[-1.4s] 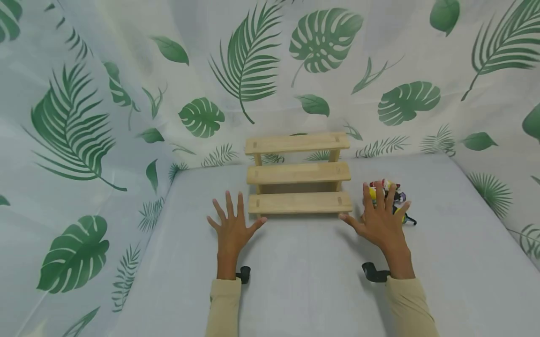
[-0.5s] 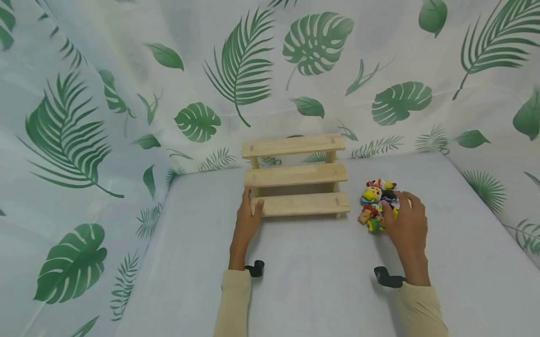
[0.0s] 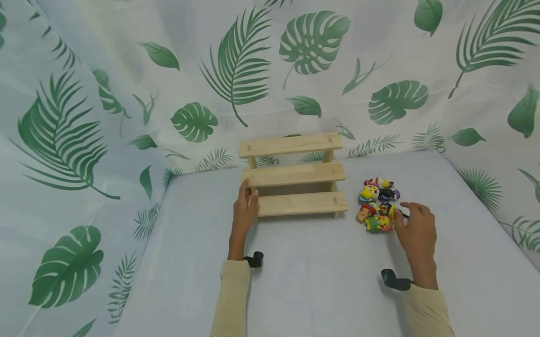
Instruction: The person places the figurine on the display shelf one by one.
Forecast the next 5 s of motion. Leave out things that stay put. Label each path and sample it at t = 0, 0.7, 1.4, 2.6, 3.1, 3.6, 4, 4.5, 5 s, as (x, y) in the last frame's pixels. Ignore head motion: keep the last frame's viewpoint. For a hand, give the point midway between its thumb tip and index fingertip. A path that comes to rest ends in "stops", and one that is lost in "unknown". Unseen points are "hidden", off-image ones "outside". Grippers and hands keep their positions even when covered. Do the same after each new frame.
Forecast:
yellow Pikachu figurine with black pointed hat: (394, 212) (394, 213) (392, 211) (394, 179) (383, 181) (357, 166) (338, 147) (299, 137) (279, 138)
right hand: (409, 208) (402, 213) (402, 213) (404, 180) (381, 177) (358, 165) (340, 149) (306, 140) (288, 141)

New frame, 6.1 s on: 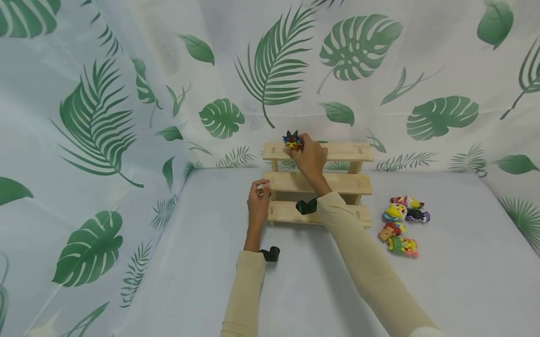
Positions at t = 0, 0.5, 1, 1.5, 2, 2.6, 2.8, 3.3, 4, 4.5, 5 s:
right hand: (302, 143) (304, 143) (303, 143) (303, 143) (306, 148) (348, 178) (370, 184) (419, 209) (416, 237) (412, 242) (414, 242)

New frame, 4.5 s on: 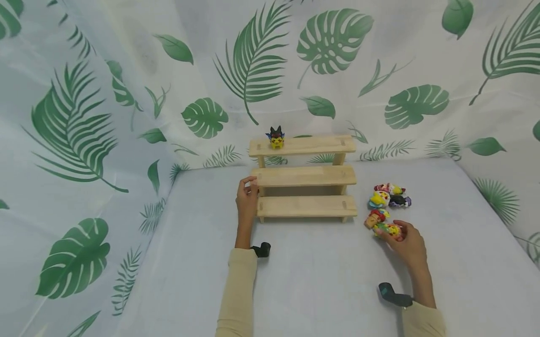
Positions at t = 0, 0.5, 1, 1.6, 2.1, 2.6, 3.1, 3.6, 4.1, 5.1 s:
Pikachu figurine with pink hat and green outfit: (390, 230) (391, 232) (405, 221) (392, 206) (376, 176) (365, 165) (358, 150) (340, 135) (331, 137) (325, 134)
right hand: (396, 226) (397, 226) (410, 215) (404, 201) (386, 171) (371, 161) (361, 151) (345, 135) (337, 136) (333, 136)

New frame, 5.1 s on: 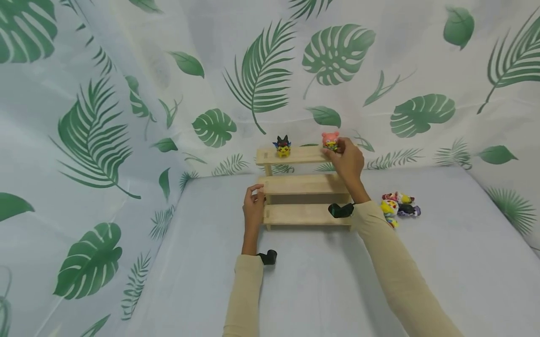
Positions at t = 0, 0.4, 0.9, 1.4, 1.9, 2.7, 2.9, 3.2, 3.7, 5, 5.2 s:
right hand: (339, 145) (338, 145) (339, 146) (338, 147) (339, 146) (338, 146) (338, 146) (339, 146) (339, 147) (396, 224) (395, 224)

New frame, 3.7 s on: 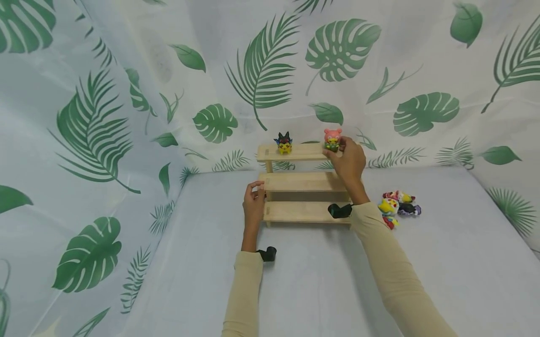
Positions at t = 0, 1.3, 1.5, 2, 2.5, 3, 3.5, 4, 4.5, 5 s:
green alien figurine in red outfit: (390, 221) (387, 224) (386, 224) (389, 228) (388, 214) (364, 194) (337, 176) (305, 172) (287, 171) (285, 172)
right hand: (341, 144) (397, 223) (395, 223) (396, 226) (397, 211) (370, 191) (341, 178) (314, 173) (297, 173) (295, 173)

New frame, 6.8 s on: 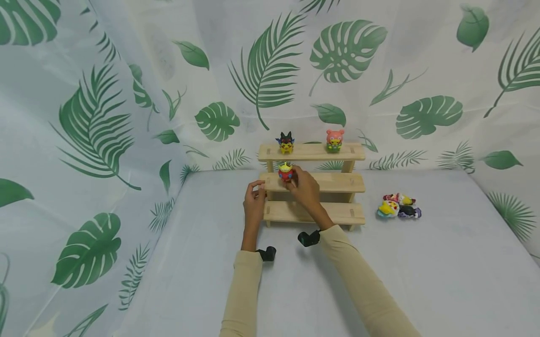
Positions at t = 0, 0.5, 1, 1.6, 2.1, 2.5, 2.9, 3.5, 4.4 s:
right hand: (295, 176) (295, 176) (295, 176) (295, 176) (295, 176) (302, 178) (357, 185) (417, 214) (427, 213)

